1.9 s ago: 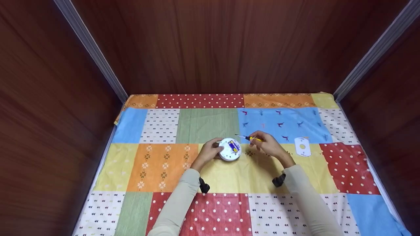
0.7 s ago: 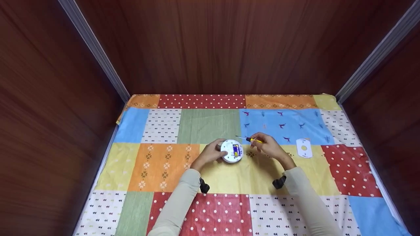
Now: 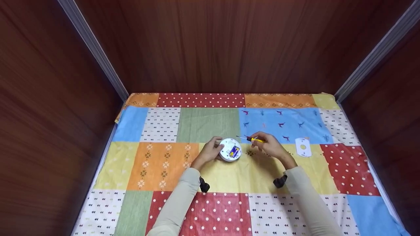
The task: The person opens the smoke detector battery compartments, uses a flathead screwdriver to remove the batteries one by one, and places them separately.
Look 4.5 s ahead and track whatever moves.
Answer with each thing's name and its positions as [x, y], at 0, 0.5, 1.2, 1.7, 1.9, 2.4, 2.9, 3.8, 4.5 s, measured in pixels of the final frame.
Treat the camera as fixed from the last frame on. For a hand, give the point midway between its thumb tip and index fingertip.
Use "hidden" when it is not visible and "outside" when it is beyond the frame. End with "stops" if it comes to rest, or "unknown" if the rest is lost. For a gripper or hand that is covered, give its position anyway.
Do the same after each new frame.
yellow-handled screwdriver: [251, 139] [253, 142] [251, 147] [248, 149] [247, 149] [247, 149] [249, 148] [252, 147] [253, 146]
right hand: [254, 138] [255, 141] [254, 146] [252, 148] [250, 148] [250, 148] [252, 147] [255, 147] [256, 146]

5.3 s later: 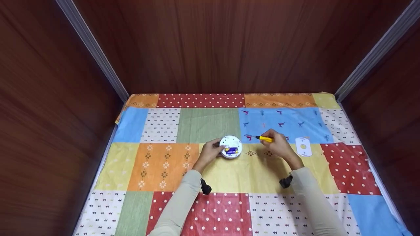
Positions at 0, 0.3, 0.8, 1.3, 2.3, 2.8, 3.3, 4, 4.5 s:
yellow-handled screwdriver: [261, 138] [263, 136] [271, 132] [275, 130] [275, 138] [272, 140] stops
right hand: [264, 137] [268, 135] [274, 131] [280, 129] [280, 137] [277, 141] [276, 141] [276, 142] [275, 136]

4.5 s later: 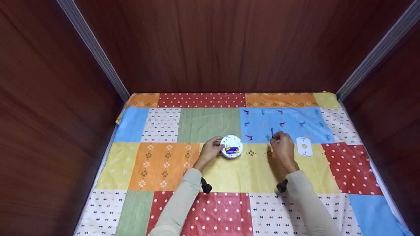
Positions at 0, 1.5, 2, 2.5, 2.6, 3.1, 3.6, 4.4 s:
right hand: [275, 136] [238, 142] [234, 144] stops

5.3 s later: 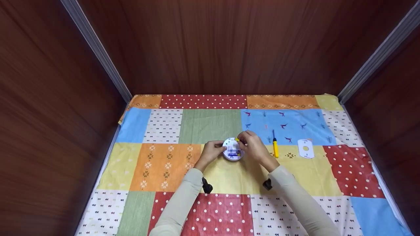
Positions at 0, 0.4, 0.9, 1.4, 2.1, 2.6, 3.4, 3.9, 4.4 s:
blue and yellow battery: [241, 142] [245, 137] [250, 129] [253, 125] [256, 124] [257, 126] [257, 131] stops
right hand: [241, 139] [246, 134] [252, 127] [255, 123] [258, 121] [259, 123] [258, 128] stops

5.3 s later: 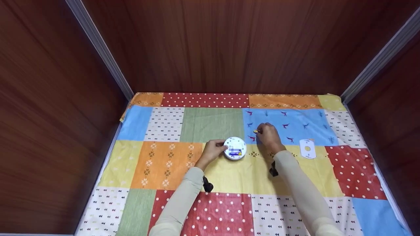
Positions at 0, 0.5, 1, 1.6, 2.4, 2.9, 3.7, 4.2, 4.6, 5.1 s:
right hand: [261, 130] [262, 126] [257, 125] [252, 126] [245, 130] [243, 135] [240, 144] [239, 146] [239, 148] [238, 150]

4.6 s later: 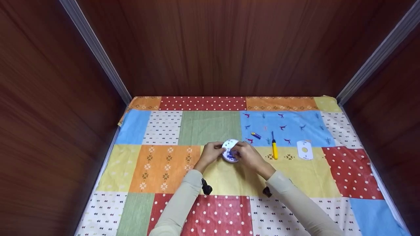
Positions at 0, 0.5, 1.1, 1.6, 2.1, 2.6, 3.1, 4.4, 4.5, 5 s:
blue and yellow battery: [233, 156] [232, 156] [232, 156] [232, 156] [232, 156] [233, 155] [234, 154] [240, 145] [241, 144] [245, 137]
right hand: [236, 150] [236, 152] [238, 153] [237, 153] [237, 154] [237, 153] [237, 152] [241, 143] [242, 142] [247, 136]

